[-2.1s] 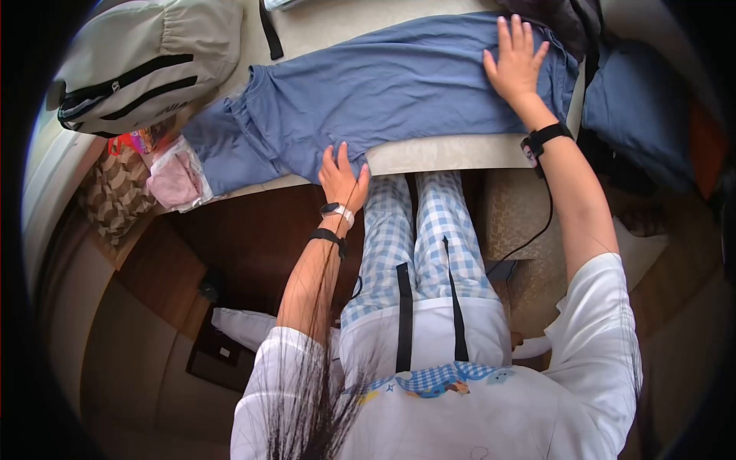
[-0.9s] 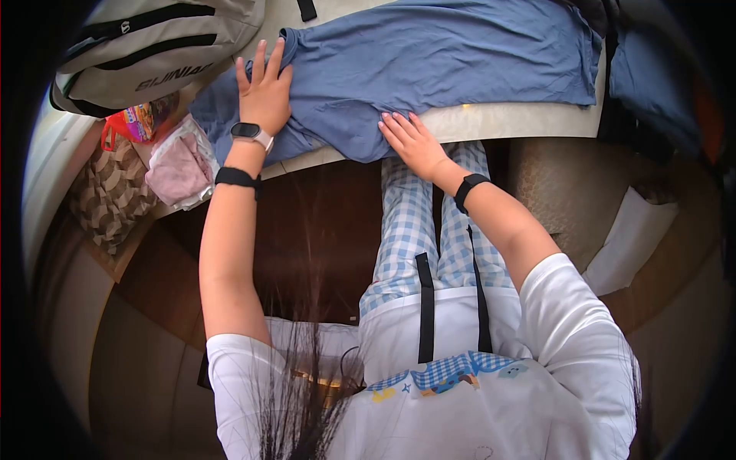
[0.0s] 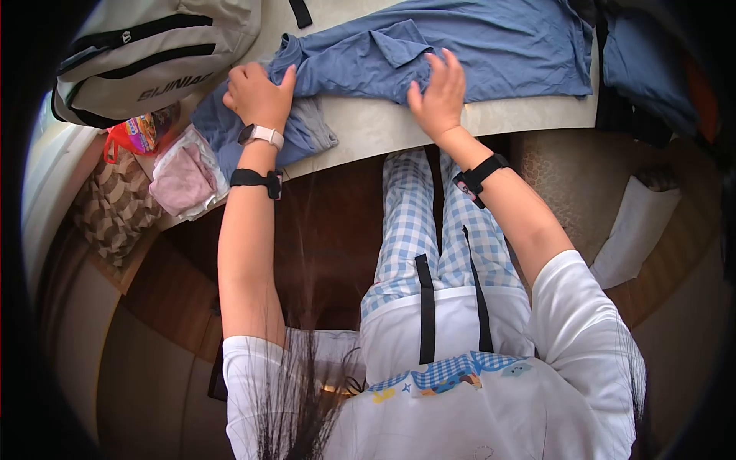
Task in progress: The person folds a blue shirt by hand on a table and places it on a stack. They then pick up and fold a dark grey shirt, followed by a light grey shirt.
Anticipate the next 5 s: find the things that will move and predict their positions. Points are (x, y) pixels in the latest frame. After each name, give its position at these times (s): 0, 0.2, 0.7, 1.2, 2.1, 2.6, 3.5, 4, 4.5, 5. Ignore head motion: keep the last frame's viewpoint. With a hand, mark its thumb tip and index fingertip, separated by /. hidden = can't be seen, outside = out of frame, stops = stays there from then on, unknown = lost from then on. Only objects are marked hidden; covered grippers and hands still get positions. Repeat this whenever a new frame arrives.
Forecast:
blue shirt: (435, 52) (441, 53) (482, 51) (504, 44) (490, 50) (494, 53) (459, 51) (481, 60) (468, 58) (465, 58)
left hand: (290, 67)/(263, 75) (296, 62)/(270, 67) (390, 38)/(382, 36) (462, 63)/(437, 46) (430, 63)/(434, 68) (443, 67)/(438, 76) (486, 102)/(474, 78) (463, 51)/(467, 0) (483, 29)/(468, 24) (458, 21)/(461, 22)
right hand: (415, 83)/(432, 56) (383, 104)/(383, 64) (386, 127)/(393, 62) (509, 53)/(501, 48) (515, 42)/(512, 44) (535, 45)/(545, 48) (481, 104)/(460, 77) (500, 108)/(476, 67) (487, 94)/(497, 71) (492, 102)/(503, 74)

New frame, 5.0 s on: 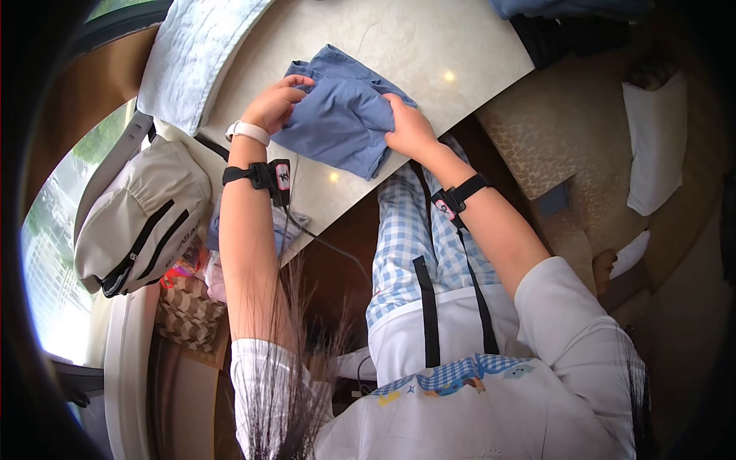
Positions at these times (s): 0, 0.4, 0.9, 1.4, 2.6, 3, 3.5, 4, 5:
blue shirt: (339, 115) (339, 113) (348, 115) (342, 126) (236, 251) (236, 250) (234, 262) stops
left hand: (308, 92)/(314, 87) (313, 82)/(326, 75) (334, 82)/(319, 62) (316, 99)/(314, 93) (226, 252)/(218, 246) (226, 252)/(211, 252) (232, 233)/(208, 242) (347, 265)/(324, 242) (379, 291)/(365, 270)
right hand: (391, 131)/(388, 96) (393, 130)/(391, 99) (384, 121)/(408, 103) (387, 144)/(390, 120) (226, 234)/(218, 224) (220, 225)/(220, 212) (236, 237)/(208, 233) (391, 176)/(412, 148) unknown

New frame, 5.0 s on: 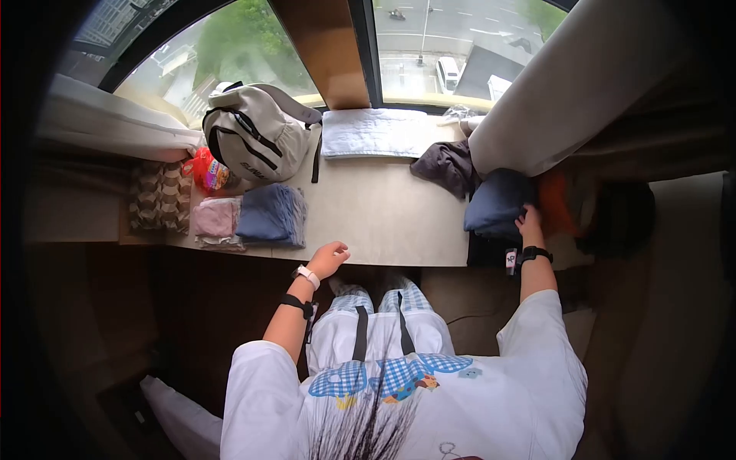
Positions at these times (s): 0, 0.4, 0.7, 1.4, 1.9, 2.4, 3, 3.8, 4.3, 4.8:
blue shirt: (499, 202) (496, 202) (422, 199) (341, 261) (324, 258) (384, 278) (332, 295) (338, 297) (326, 290) (306, 307)
left hand: (347, 255)/(345, 250) (324, 281)/(320, 273) (335, 276)/(360, 267) (305, 323)/(318, 274) (191, 240)/(205, 236) (325, 310)/(328, 261) (323, 306)/(330, 300) (251, 309)/(232, 297) (189, 277)/(196, 277) (215, 294)/(213, 295)
right hand: (525, 204)/(525, 203) (508, 195)/(507, 189) (433, 267)/(428, 269) (351, 301)/(339, 262) (442, 306)/(443, 261) (413, 293)/(401, 250) (330, 310)/(323, 277) (489, 311)/(484, 304) (519, 301)/(515, 294) (399, 359)/(392, 334)

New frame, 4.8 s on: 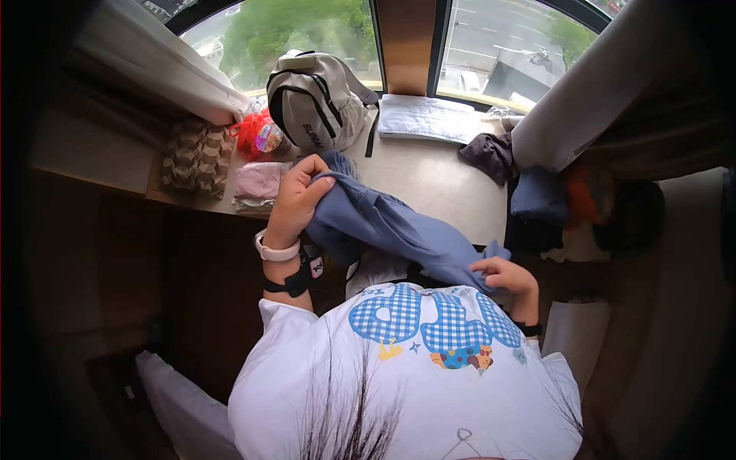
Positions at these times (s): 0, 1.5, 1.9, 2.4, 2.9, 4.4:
blue shirt: (397, 230) (439, 189) (444, 192) (451, 191) (446, 185) (487, 190)
left hand: (332, 181)/(327, 184) (427, 132)/(422, 161) (455, 168)/(454, 167) (455, 163)/(460, 166) (431, 169)/(453, 163) (454, 189)/(453, 168)
right hand: (482, 283)/(468, 268) (469, 140)/(457, 139) (458, 152)/(454, 168) (468, 155)/(458, 170) (492, 168)/(503, 137) (524, 165)/(522, 150)

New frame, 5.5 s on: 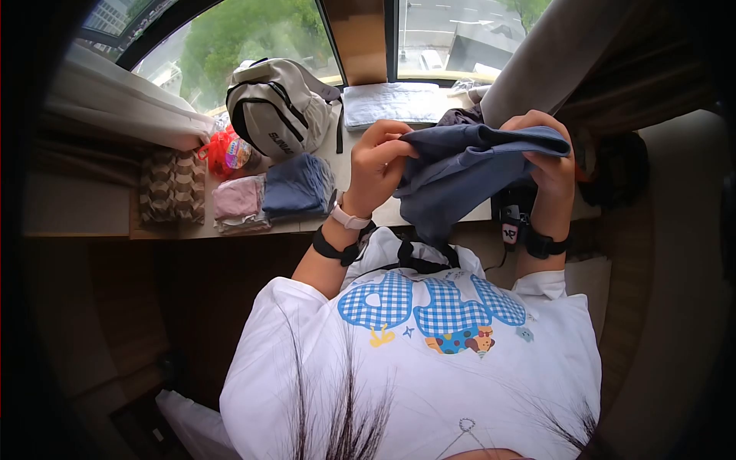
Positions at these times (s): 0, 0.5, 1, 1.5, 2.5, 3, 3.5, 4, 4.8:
blue shirt: (466, 172) (468, 170) (464, 172) (467, 167) (474, 157) (439, 282) (434, 279) (458, 287) (447, 242)
left hand: (402, 154)/(413, 152) (426, 184)/(423, 175) (423, 168)/(424, 155) (396, 159)/(400, 154) (387, 141)/(390, 142) (347, 294)/(359, 283) (313, 254)/(324, 243) (432, 270)/(435, 253) (410, 248)/(412, 246)
right hand: (523, 153)/(511, 132) (513, 149)/(502, 126) (517, 155)/(503, 137) (529, 147)/(522, 126) (553, 133)/(549, 120) (569, 352)/(545, 356) (412, 308)/(392, 292) (437, 319)/(414, 303) (464, 217)/(452, 205)

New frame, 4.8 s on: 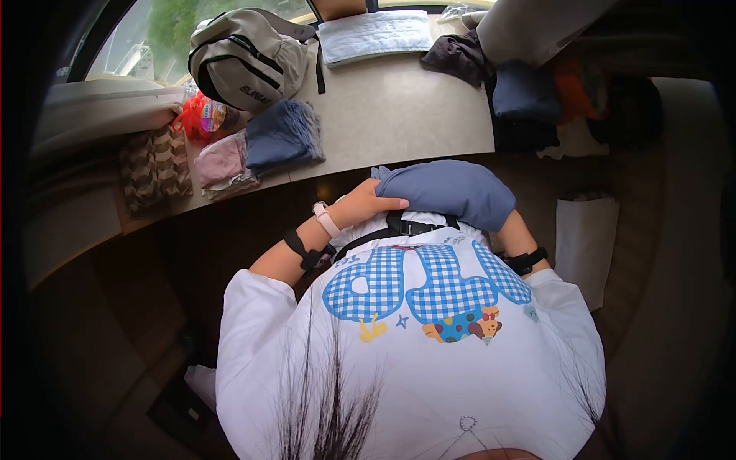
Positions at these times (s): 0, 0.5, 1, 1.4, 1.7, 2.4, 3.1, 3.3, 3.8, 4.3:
blue shirt: (449, 192) (455, 173) (454, 167) (415, 190) (415, 189) (388, 83) (391, 134) (391, 137) (401, 139) (411, 135)
left hand: (406, 201)/(409, 195) (388, 168)/(390, 163) (395, 178)/(404, 168) (372, 214)/(375, 185) (371, 218)/(371, 186) (311, 66)/(320, 42) (353, 152)/(360, 145) (361, 132)/(365, 125) (386, 112)/(390, 109) (407, 112)/(407, 98)
right hand: (468, 162)/(453, 148) (470, 155)/(458, 134) (477, 156)/(459, 144) (479, 192)/(455, 185) (457, 207)/(459, 176) (466, 65)/(465, 53) (422, 158)/(422, 154) (427, 147)/(426, 144) (435, 147)/(438, 145) (441, 141)/(446, 141)

